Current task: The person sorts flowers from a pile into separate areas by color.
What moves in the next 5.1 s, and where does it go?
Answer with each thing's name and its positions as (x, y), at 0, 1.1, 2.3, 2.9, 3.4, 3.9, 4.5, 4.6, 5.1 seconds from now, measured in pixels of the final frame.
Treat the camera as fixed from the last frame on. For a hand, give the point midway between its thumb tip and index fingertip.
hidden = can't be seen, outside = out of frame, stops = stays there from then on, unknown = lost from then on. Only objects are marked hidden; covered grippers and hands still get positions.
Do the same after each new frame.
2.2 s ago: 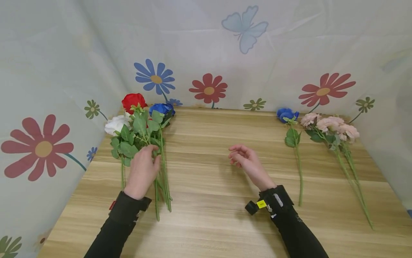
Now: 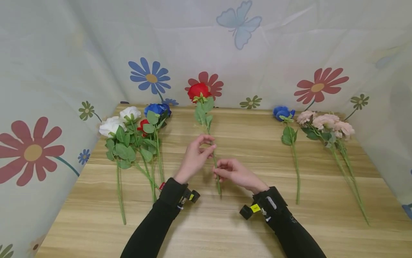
red rose: (209, 133) (243, 138) (247, 142) stops
left hand: (219, 143) (216, 143) (216, 144) (215, 144) (216, 144) (214, 144) (210, 148) (207, 149) (183, 152)
right hand: (217, 172) (247, 166) (250, 163) (250, 164) (251, 162) (248, 151) (238, 150) (236, 150) (222, 149)

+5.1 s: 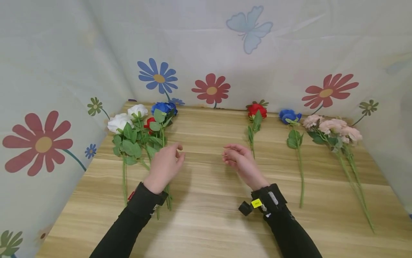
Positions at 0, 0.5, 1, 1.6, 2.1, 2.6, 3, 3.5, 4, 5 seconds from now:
dark blue rose with thin stem: (165, 140) (165, 140) (165, 140) (164, 142) (163, 142) (159, 141) (155, 131) (176, 129) (201, 121) (226, 128)
left hand: (188, 151) (172, 162) (170, 169) (169, 165) (172, 160) (169, 155) (169, 150) (187, 146) (210, 148) (229, 161)
right hand: (227, 149) (209, 153) (207, 155) (209, 154) (209, 154) (210, 155) (211, 154) (219, 151) (229, 146) (233, 140)

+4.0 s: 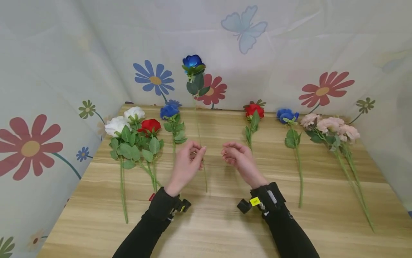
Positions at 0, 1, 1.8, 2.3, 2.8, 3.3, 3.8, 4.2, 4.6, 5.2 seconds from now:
dark blue rose with thin stem: (198, 123) (223, 129) (230, 134) (232, 135) (238, 142) (259, 145) (283, 146) (294, 147) (288, 152) (283, 153)
left hand: (208, 149) (227, 162) (232, 169) (233, 169) (222, 161) (201, 154) (193, 155) stops
right hand: (226, 147) (230, 141) (230, 144) (231, 145) (237, 150) (259, 154) (281, 154) (293, 154) (289, 160) (291, 155)

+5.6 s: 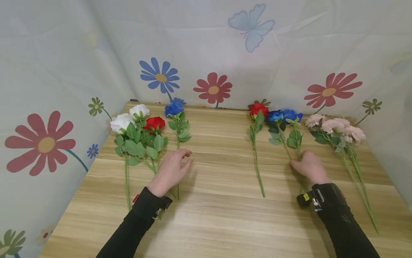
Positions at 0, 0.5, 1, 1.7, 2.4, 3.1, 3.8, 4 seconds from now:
left hand: (196, 155) (196, 156) (191, 157) (176, 160) (163, 169) (164, 181) (163, 180) (165, 176)
right hand: (297, 159) (299, 157) (297, 152) (259, 149) (232, 151) (224, 156) stops

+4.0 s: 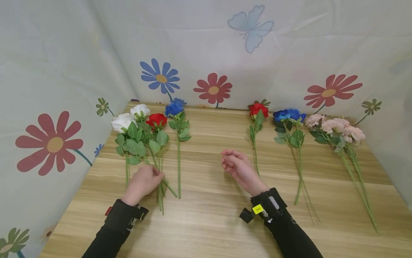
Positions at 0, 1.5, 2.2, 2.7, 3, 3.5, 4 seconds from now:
large red rose: (160, 151) (194, 131) (215, 128) (225, 138) (231, 140) (233, 142) (246, 138)
left hand: (165, 175) (202, 150) (218, 154) (227, 163) (230, 166) (233, 168) (228, 162)
right hand: (225, 155) (234, 150) (238, 147) (234, 148) (233, 150) (233, 153) (246, 147)

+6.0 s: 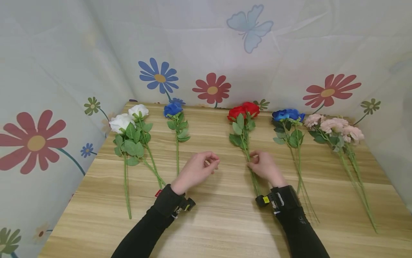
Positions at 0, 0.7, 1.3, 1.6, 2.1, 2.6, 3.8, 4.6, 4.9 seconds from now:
left hand: (222, 160) (222, 160) (221, 160) (221, 160) (221, 160) (218, 158) (147, 160) (134, 174) (141, 169)
right hand: (250, 159) (248, 157) (250, 157) (252, 157) (252, 157) (253, 149) (199, 148) (187, 157) (188, 157)

